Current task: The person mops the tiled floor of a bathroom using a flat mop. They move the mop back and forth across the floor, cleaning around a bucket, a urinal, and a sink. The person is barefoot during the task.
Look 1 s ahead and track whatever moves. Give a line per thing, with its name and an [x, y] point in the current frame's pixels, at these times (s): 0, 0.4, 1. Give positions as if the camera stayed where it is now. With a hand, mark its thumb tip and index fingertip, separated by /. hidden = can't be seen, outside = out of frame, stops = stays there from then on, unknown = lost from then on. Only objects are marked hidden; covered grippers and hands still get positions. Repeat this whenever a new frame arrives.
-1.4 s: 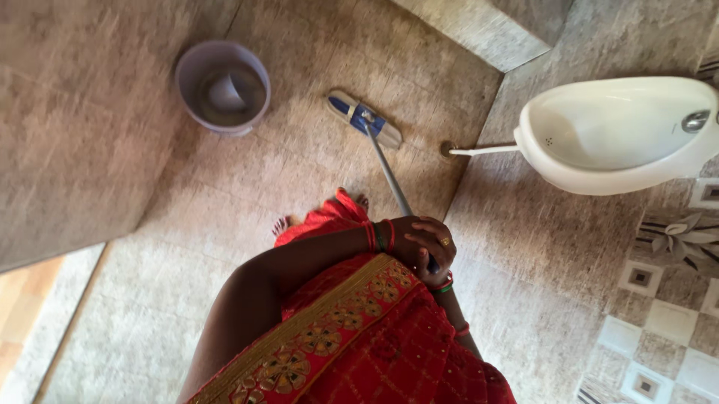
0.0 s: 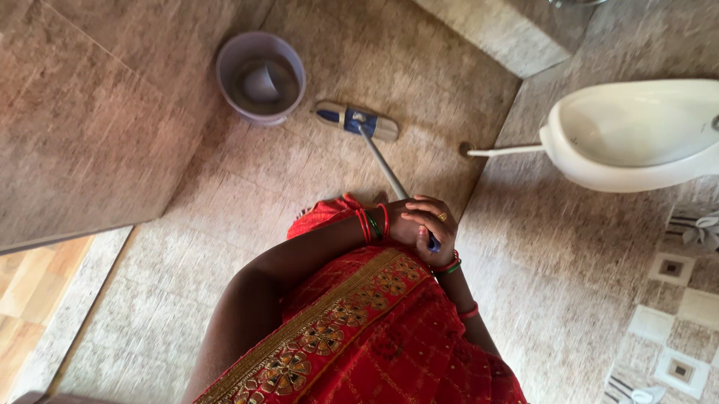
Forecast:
left hand: [426, 223]/[434, 216] [416, 215]/[422, 210] [392, 238]/[401, 231]
right hand: [419, 220]/[406, 212] [399, 224]/[390, 210] [387, 229]/[376, 216]

